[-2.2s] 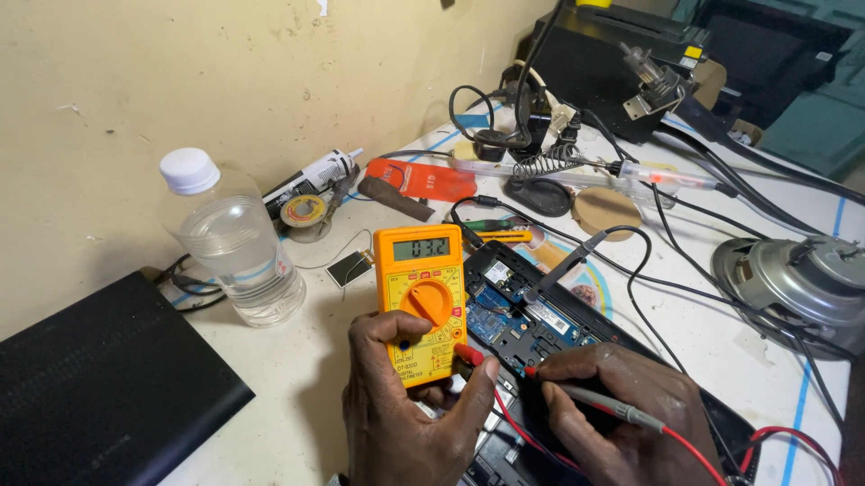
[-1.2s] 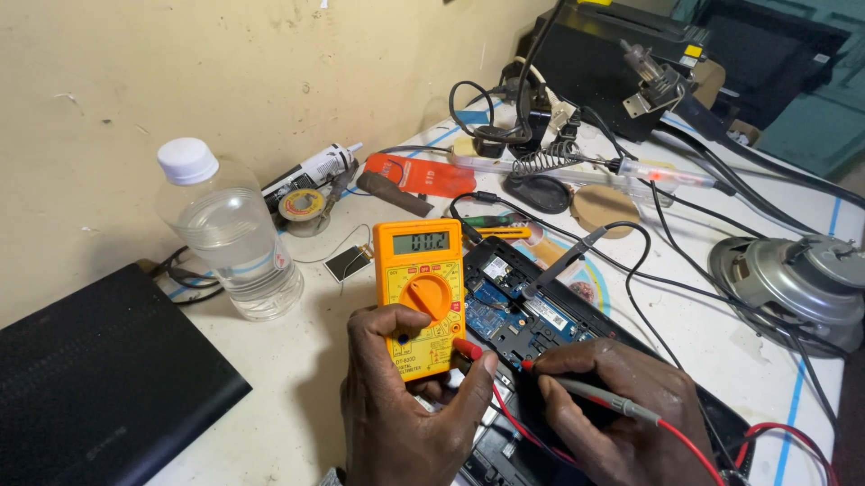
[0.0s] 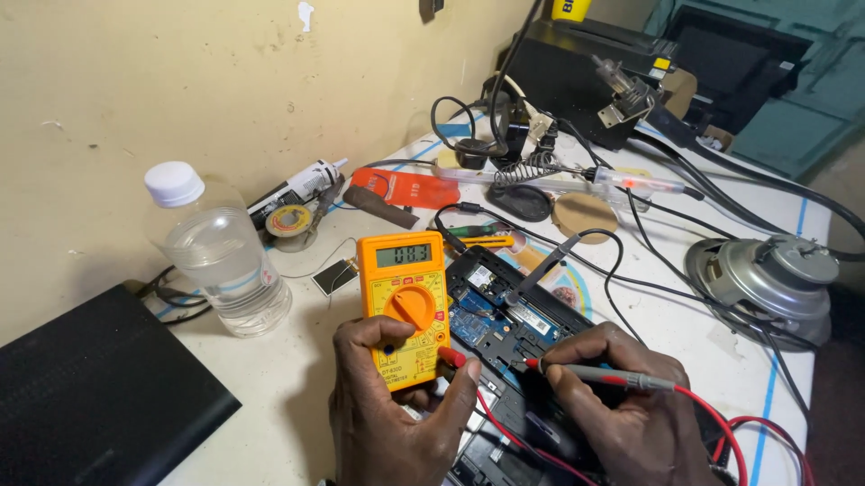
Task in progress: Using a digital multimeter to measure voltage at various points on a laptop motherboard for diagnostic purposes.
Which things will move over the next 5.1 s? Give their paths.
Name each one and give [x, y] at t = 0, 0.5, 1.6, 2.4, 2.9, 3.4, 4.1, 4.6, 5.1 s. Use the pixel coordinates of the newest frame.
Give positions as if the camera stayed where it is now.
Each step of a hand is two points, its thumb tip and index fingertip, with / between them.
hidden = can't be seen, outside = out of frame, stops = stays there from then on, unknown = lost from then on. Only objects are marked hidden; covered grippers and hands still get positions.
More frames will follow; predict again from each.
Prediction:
red and grey test probe: [599, 375] [584, 375] [581, 374] stops
right hand: [557, 369]/[553, 369] [542, 366]/[532, 370] stops

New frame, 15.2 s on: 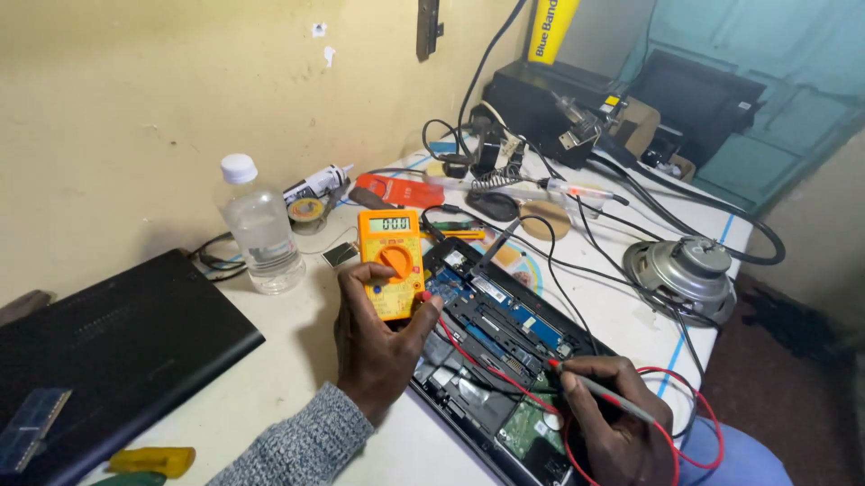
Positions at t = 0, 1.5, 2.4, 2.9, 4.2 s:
yellow digital multimeter: [391, 262] [381, 354] [404, 330] [419, 327] [406, 304]
red and grey test probe: [600, 390] [609, 403] [598, 408] [593, 409] [584, 405]
left hand: [434, 300]/[387, 280] [447, 398]/[377, 380] [434, 374]/[416, 350] [450, 368]/[428, 345] [434, 347]/[406, 323]
right hand: [572, 377]/[568, 370] [571, 396]/[567, 385] [557, 396]/[551, 395] [557, 393]/[550, 392] [542, 392]/[538, 389]

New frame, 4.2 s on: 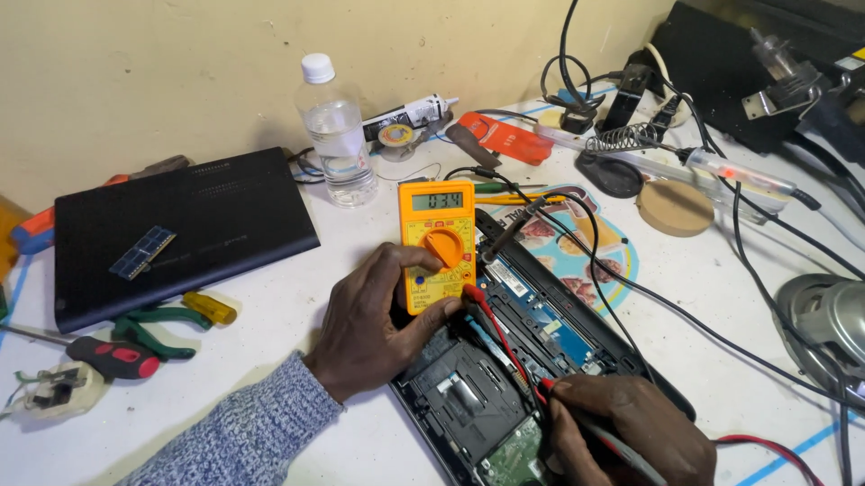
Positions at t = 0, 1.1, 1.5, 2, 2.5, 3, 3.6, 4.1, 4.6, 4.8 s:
yellow digital multimeter: [438, 247] [423, 222] stops
red and grey test probe: [603, 435] [595, 368] [593, 366] [594, 362] [596, 331] [601, 332] [594, 332] [591, 333] [585, 362] [578, 366]
left hand: [454, 302]/[431, 266] [433, 265]/[412, 242] [435, 265]/[414, 241] [437, 263]/[416, 240] stops
right hand: [555, 397]/[552, 392] [549, 345]/[539, 340] [546, 348]/[540, 338] [547, 345]/[545, 342] [544, 335]/[550, 336] [552, 333]/[553, 331] [545, 331]/[543, 329] [546, 333]/[545, 334] [537, 351]/[534, 341] [530, 353]/[525, 339]

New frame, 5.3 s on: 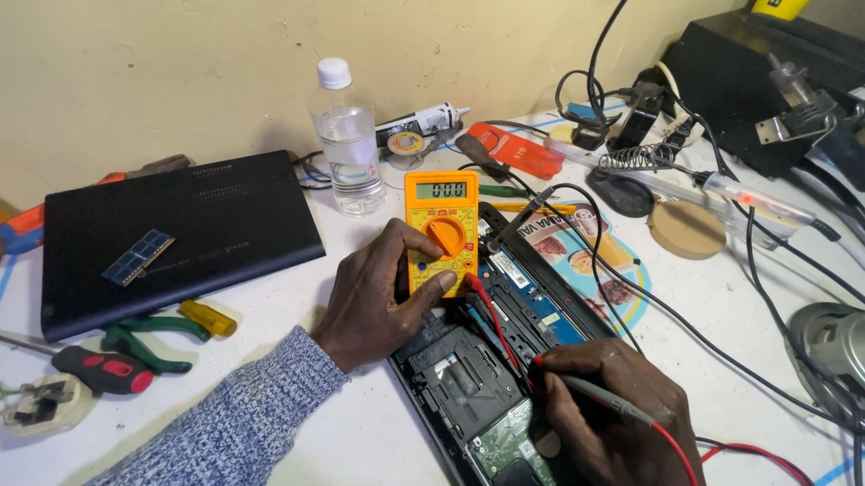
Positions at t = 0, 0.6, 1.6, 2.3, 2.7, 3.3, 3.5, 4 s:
red and grey test probe: [595, 392] [594, 390] [597, 386] [598, 384] [626, 368] [615, 369] stops
right hand: [546, 379]/[541, 363] [546, 375]/[537, 361] [550, 372]/[541, 363] [551, 373]/[542, 363] [571, 357]/[568, 355] [564, 361]/[560, 356] stops

